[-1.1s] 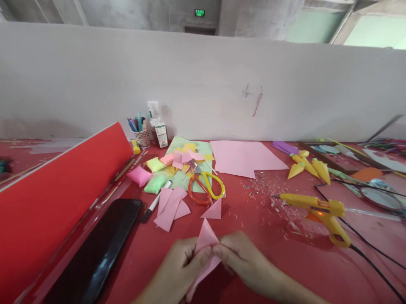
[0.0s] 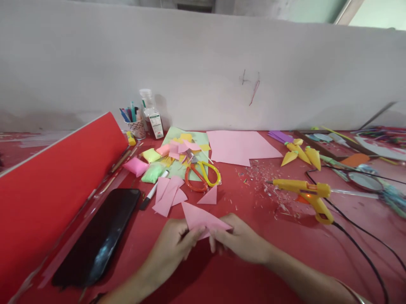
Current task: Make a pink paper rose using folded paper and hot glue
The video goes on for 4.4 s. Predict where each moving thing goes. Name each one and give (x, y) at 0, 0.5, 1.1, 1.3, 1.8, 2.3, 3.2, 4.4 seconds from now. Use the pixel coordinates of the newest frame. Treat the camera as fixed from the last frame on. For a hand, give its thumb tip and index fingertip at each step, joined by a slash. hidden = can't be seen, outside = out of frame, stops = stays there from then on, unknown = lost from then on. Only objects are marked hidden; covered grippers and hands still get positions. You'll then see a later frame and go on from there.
folded pink paper petal: (203, 221) (204, 221) (211, 231) (216, 233) (213, 229) (212, 226) (208, 221) (210, 217)
left hand: (209, 227)/(194, 255) (198, 210)/(183, 242) (203, 222)/(192, 254) (205, 230)/(199, 261) (207, 229)/(196, 259) (207, 226)/(198, 257) (206, 236)/(207, 269) (209, 230)/(206, 253)
right hand: (208, 229)/(213, 258) (213, 264)/(204, 206) (209, 236)/(206, 233) (207, 228)/(217, 234) (211, 221)/(209, 204) (210, 223)/(224, 236) (210, 223)/(217, 227) (208, 224)/(217, 244)

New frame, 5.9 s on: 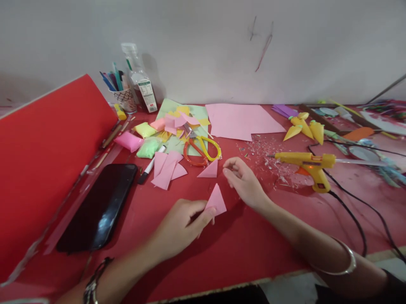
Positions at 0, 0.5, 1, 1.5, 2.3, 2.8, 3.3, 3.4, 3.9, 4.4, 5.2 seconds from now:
folded pink paper petal: (216, 201) (222, 207) (218, 212) (212, 209) (216, 206) (218, 203) (216, 199) (216, 200) (216, 199) (215, 201) (216, 196)
thin wooden stick: hidden hidden hidden hidden (221, 166) (229, 210) (223, 212) (222, 211) (222, 210) (222, 209) hidden
pink paper scrap: (192, 120) (192, 120) (192, 120) (203, 129) (217, 141) stops
left hand: (214, 207)/(207, 228) (210, 209)/(213, 197) (211, 213)/(206, 208) (204, 208)/(203, 207) (209, 220)/(208, 215) (213, 217)/(216, 214) (213, 222)/(215, 218) (213, 223)/(214, 218) (215, 218)/(214, 215) (212, 217)/(214, 212) (215, 209)/(214, 210)
right hand: (224, 169)/(226, 170) (216, 170)/(215, 162) (204, 130)/(205, 125) unknown

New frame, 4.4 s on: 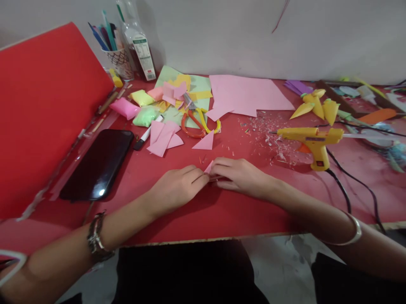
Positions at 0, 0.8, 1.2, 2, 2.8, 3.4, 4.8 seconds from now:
folded pink paper petal: (209, 170) (211, 165) (205, 172) (209, 168) (218, 167) (217, 170) (218, 173)
left hand: (204, 182)/(207, 179) (208, 176)/(207, 178) (201, 176)/(200, 177) (198, 176)/(189, 181) (197, 169)/(192, 179) (206, 171)/(192, 177) (205, 179)/(194, 190)
right hand: (213, 182)/(210, 180) (211, 176)/(209, 179) (211, 174)/(207, 176) (213, 174)/(214, 179) (216, 175)/(220, 181) (215, 176)/(213, 177) (213, 179)/(204, 177)

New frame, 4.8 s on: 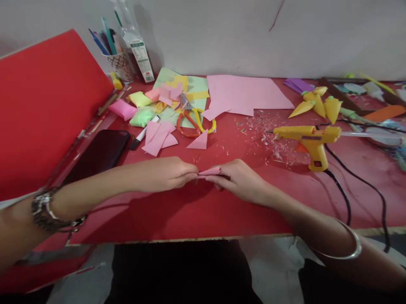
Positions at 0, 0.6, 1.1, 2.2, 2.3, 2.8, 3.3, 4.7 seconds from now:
folded pink paper petal: (210, 172) (209, 178) (206, 181) (209, 175) (209, 175) (208, 180) (210, 171) (206, 174)
left hand: (196, 177)/(185, 188) (202, 178)/(191, 193) (201, 174)/(199, 193) (194, 178)/(180, 179) (195, 179)/(179, 179) (204, 177)/(181, 189) (189, 162)/(183, 171) (197, 174)/(180, 176)
right hand: (204, 178)/(196, 176) (205, 182)/(201, 183) (213, 175)/(208, 177) (204, 180)/(213, 195) (204, 181)/(207, 188) (214, 175)/(205, 172) (208, 174)/(207, 183) (206, 177)/(214, 181)

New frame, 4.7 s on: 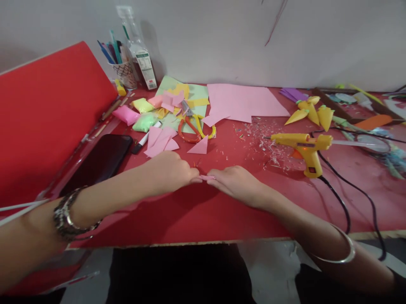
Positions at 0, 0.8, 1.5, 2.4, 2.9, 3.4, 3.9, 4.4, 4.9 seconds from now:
folded pink paper petal: (207, 178) (203, 185) (205, 183) (161, 155) (158, 149) (156, 142) stops
folded pink paper petal: (200, 147) (200, 147) (200, 147) (200, 147) (200, 147) (196, 164) (180, 151) (180, 155) (183, 159)
thin wooden stick: hidden hidden hidden (207, 151) (192, 134) (186, 136) (181, 162) (190, 159) (212, 155)
left hand: (197, 178)/(181, 181) (204, 187)/(181, 203) (203, 186)/(189, 188) (159, 158)/(150, 157) (175, 156)/(173, 150) (191, 162)/(195, 164) (178, 147)/(170, 155) (177, 157)/(169, 156) (181, 164)/(186, 161)
right hand: (206, 181)/(214, 185) (204, 188)/(216, 190) (205, 185)/(204, 176) (222, 156)/(217, 159) (202, 143)/(204, 146) (197, 152)/(201, 159) (203, 158)/(193, 152) (207, 154)/(201, 151) (205, 157)/(197, 151)

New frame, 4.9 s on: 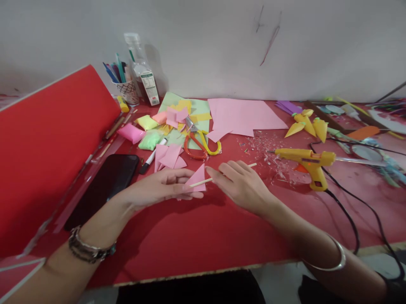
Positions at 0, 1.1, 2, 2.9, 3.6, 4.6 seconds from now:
folded pink paper petal: (197, 182) (197, 188) (204, 186) (206, 183) (207, 191) (209, 184)
thin wooden stick: (223, 175) (226, 178) (228, 183) (225, 182) stops
left hand: (197, 190)/(200, 183) (205, 188)/(202, 192) (206, 195)/(204, 197) (203, 192)/(196, 201) (201, 183)/(189, 209) (203, 193)/(191, 193)
right hand: (217, 178)/(207, 171) (202, 197)/(212, 189) (204, 192)/(216, 197) (204, 191)/(204, 188) (210, 189)/(203, 193) (208, 188)/(210, 193)

